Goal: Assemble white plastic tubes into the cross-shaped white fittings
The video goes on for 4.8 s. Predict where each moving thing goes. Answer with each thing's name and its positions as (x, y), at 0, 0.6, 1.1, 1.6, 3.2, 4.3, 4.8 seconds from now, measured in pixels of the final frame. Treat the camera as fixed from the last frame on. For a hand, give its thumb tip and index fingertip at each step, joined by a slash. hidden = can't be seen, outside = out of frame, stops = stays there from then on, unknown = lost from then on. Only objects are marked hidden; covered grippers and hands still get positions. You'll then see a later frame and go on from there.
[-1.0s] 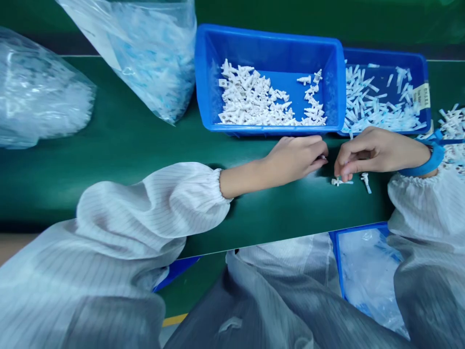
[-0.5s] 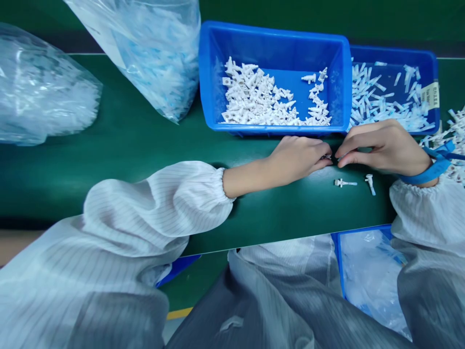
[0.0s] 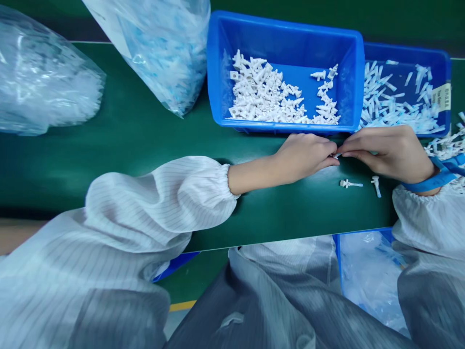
left hand: (339, 163)/(325, 157) (337, 162)/(324, 156) (337, 162)/(324, 157) (337, 161)/(326, 160) (343, 161)/(314, 162) (344, 157)/(342, 155) (337, 158)/(342, 160)
right hand: (347, 153)/(337, 157) (345, 156)/(333, 163) (345, 154)/(338, 160) (346, 154)/(334, 164) (341, 158)/(339, 162) (349, 156)/(351, 158) (348, 159)/(346, 164)

